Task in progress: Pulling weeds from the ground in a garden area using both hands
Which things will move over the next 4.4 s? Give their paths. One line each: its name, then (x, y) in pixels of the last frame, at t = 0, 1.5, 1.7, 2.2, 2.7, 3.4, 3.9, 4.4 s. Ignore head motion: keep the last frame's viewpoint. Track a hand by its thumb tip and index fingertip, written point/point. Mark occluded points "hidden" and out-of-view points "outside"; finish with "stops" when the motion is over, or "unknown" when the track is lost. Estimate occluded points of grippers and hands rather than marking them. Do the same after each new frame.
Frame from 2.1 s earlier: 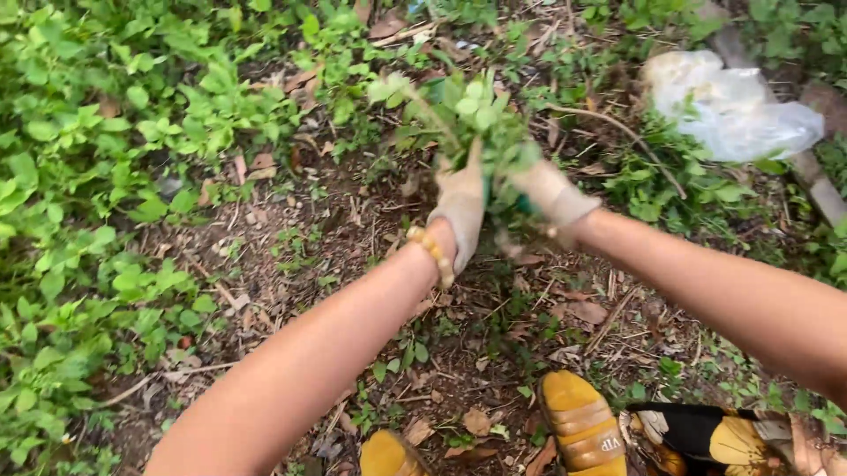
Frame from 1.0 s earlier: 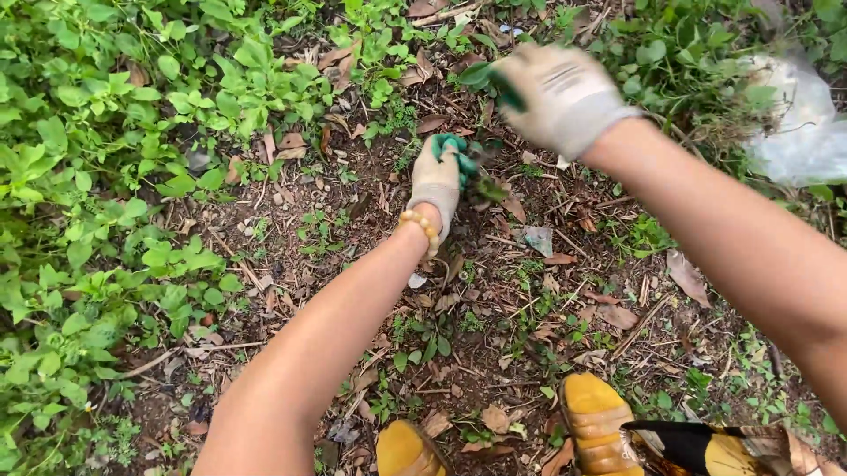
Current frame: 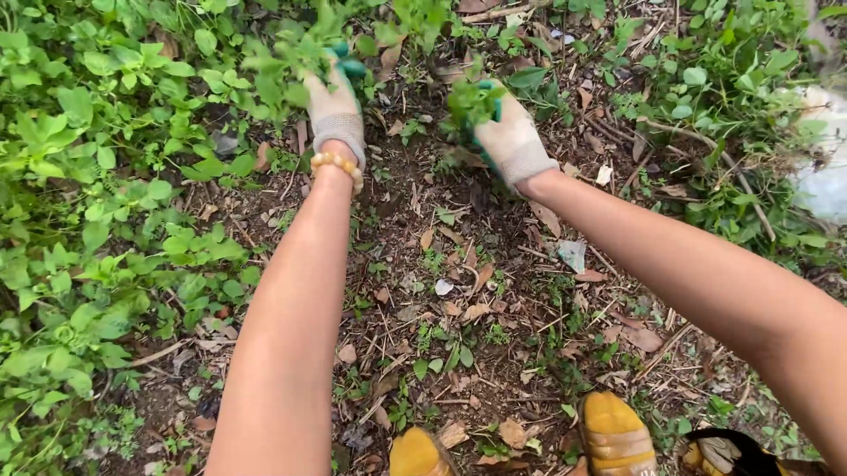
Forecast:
large bundle of green weeds: (470, 106) (376, 156) (349, 138) (333, 163) (213, 178) (186, 186) (182, 208) (105, 252)
left hand: (334, 64)/(311, 69) (305, 167)/(334, 166) (352, 152)/(379, 158) (270, 272)/(193, 305) (201, 295)/(211, 280) (155, 277)/(87, 288) (86, 353)/(121, 362) (105, 346)/(44, 424)
right hand: (473, 115)/(468, 95) (384, 196)/(395, 148) (374, 189)/(393, 163) (355, 209)/(354, 186) (233, 210)/(235, 191) (205, 208)/(213, 212) (204, 236)/(210, 228) (136, 248)/(122, 226)

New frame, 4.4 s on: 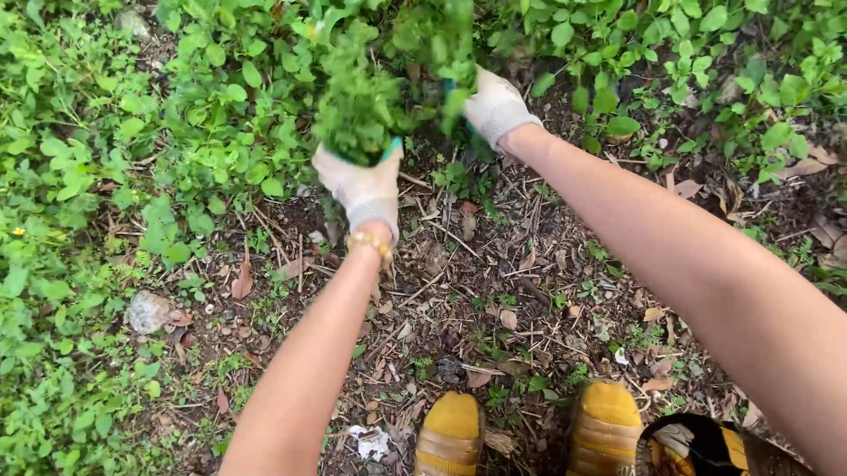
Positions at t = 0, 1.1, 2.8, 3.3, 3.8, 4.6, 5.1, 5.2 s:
large bundle of green weeds: (443, 73) (461, 157) (429, 145) (449, 170) (438, 172) (478, 172) (487, 178) (495, 164)
left hand: (405, 144)/(317, 146) (316, 143)/(307, 152) (464, 175)/(464, 176) (443, 164)/(447, 182) (436, 149)/(441, 182) (468, 157)/(463, 185) (500, 152)/(496, 184) (519, 163)/(513, 183)
right hand: (463, 92)/(469, 67) (487, 207)/(473, 158) (466, 152)/(471, 163) (527, 77)/(461, 35) (468, 107)/(491, 124) (584, 81)/(558, 38) (537, 157)/(559, 157) (523, 186)/(538, 185)

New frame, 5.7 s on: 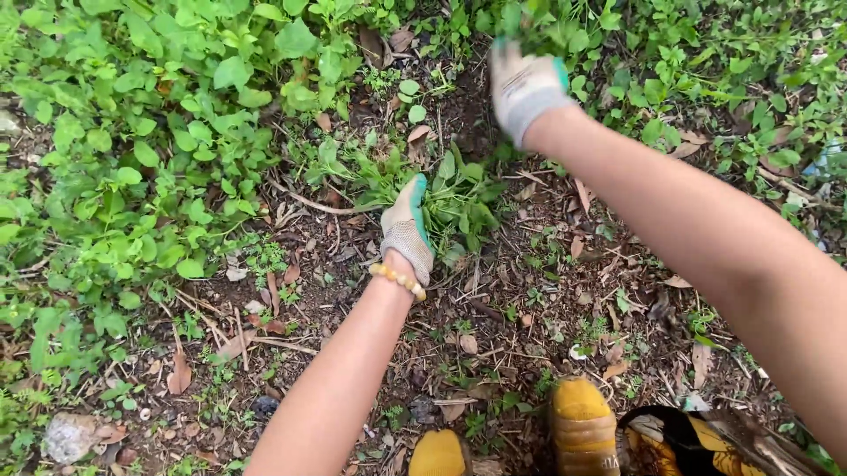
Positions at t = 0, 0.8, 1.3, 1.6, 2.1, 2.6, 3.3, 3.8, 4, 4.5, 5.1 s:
large bundle of green weeds: (426, 196) (433, 199) (426, 217) (435, 213) (446, 218) (461, 228) (504, 187) outside outside outside outside
left hand: (424, 172)/(414, 196) (452, 183)/(433, 197) (425, 198)/(418, 208) (452, 197)/(426, 217) (464, 198)/(434, 225) (481, 203)/(446, 228) (521, 201)/(526, 181) outside/(835, 282) (835, 327)/(797, 281) (666, 289)/(670, 223) (650, 236)/(657, 258)
right hand: (523, 111)/(497, 58) (462, 213)/(463, 197) (589, 111)/(601, 118) (547, 185)/(564, 176) (521, 203)/(519, 197) (622, 147)/(626, 144) (518, 266)/(545, 204) outside outside outside (671, 320)/(674, 313)

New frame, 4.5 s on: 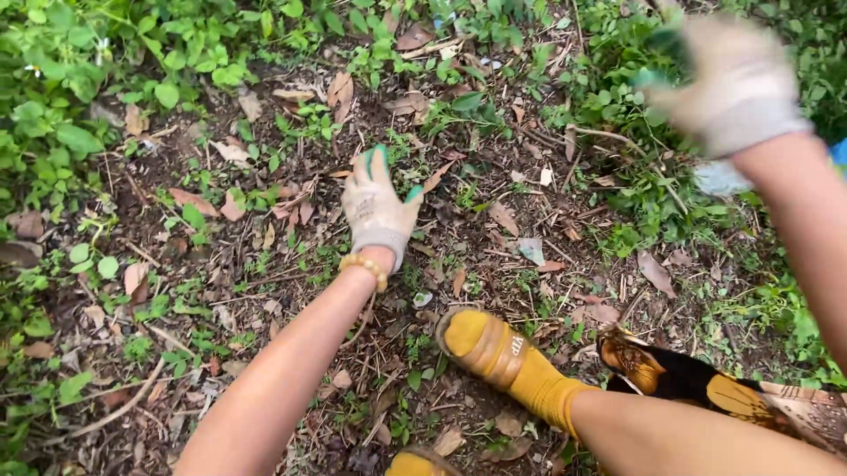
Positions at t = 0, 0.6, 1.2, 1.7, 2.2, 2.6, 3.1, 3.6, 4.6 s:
handful of small weed sprigs: hidden (461, 187) (402, 138) (410, 150) (413, 109) (308, 120) (341, 120) (277, 128) (254, 111)
handful of small weed sprigs: hidden hidden hidden hidden hidden hidden (220, 212) (232, 167) (191, 172)
left hand: (423, 193)/(378, 147) (379, 167)/(400, 176) (310, 197)/(315, 196) (388, 168)/(367, 134) (363, 175)/(353, 151) (302, 210)/(300, 195) (237, 207)/(222, 201) (258, 167)/(217, 157) (209, 172)/(191, 161)
right hand: (639, 91)/(660, 50) (455, 206)/(455, 197) (409, 159)/(394, 128) (409, 162)/(403, 152) (408, 125)/(395, 113) (314, 138)/(299, 104) (323, 128)/(323, 122) (287, 145)/(263, 133) (249, 126)/(246, 124)

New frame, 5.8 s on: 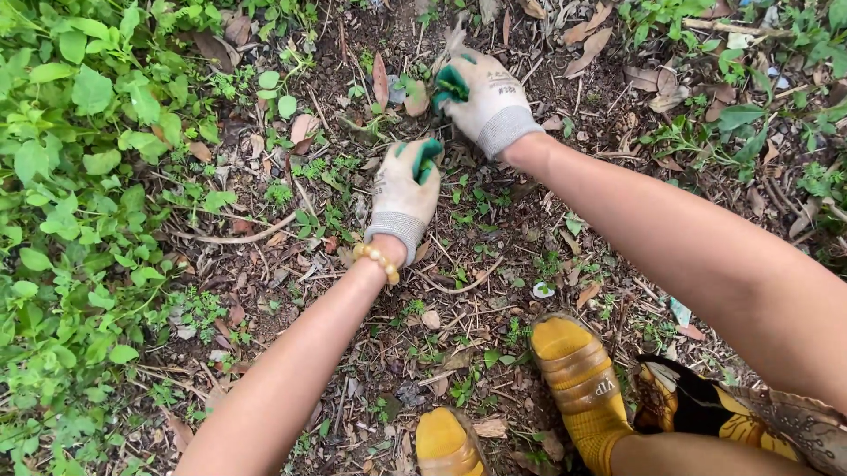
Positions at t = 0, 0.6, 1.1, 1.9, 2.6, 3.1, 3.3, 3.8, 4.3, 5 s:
handful of small weed sprigs: (447, 87) (473, 78) (542, 67) (548, 110) (476, 184) (445, 65) (448, 54) (403, 102) (405, 88) hidden
handful of small weed sprigs: (426, 161) (456, 179) (451, 179) (443, 178) (353, 132) (382, 105) (370, 107) (281, 85) (325, 71) hidden
left hand: (433, 172)/(437, 145) (460, 193)/(462, 149) (487, 230)/(476, 167) (441, 177)/(442, 173) (377, 139)/(355, 120) (393, 117)/(397, 109) (384, 110)/(382, 109) (308, 71)/(306, 66) (364, 70)/(354, 64) outside/(796, 103)
right hand: (444, 103)/(441, 84) (462, 97)/(463, 60) (530, 82)/(532, 58) (542, 124)/(537, 114) (483, 187)/(467, 172) (450, 83)/(436, 50) (447, 67)/(437, 51) (410, 112)/(400, 107) (406, 104)/(407, 81) outside

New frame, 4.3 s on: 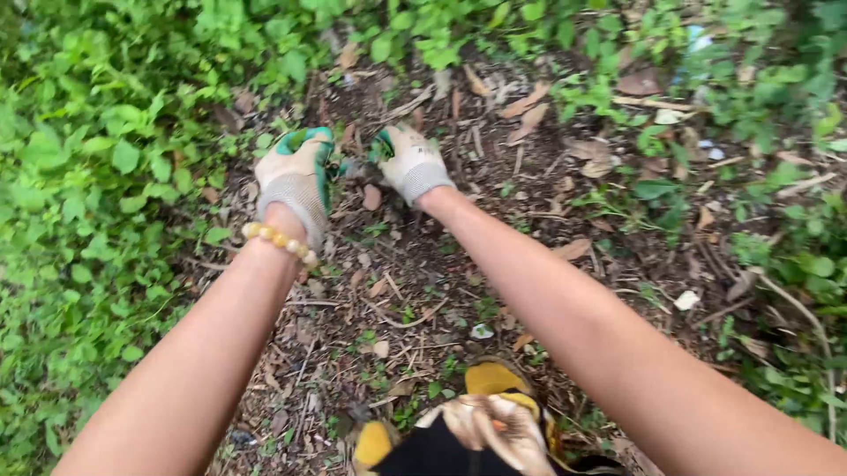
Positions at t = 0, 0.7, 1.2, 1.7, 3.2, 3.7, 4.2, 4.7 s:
clump of broad-leaved weeds: hidden hidden (578, 96) (622, 123) outside (744, 77) hidden hidden
tuft of green weeds: hidden hidden hidden hidden hidden (577, 9) (547, 75) (469, 68)
left hand: (333, 140)/(327, 134) (733, 287)/(680, 189) (529, 117)/(523, 91) (544, 94)/(540, 60) (662, 73)/(672, 42) (571, 46)/(574, 58) (548, 103)/(535, 114) (496, 80)/(445, 62)
right hand: (379, 161)/(383, 142) (813, 290)/outside (559, 126)/(589, 95) (611, 118)/(614, 112) outside (697, 100)/(684, 108) (602, 129)/(623, 95) (726, 34)/(743, 82)

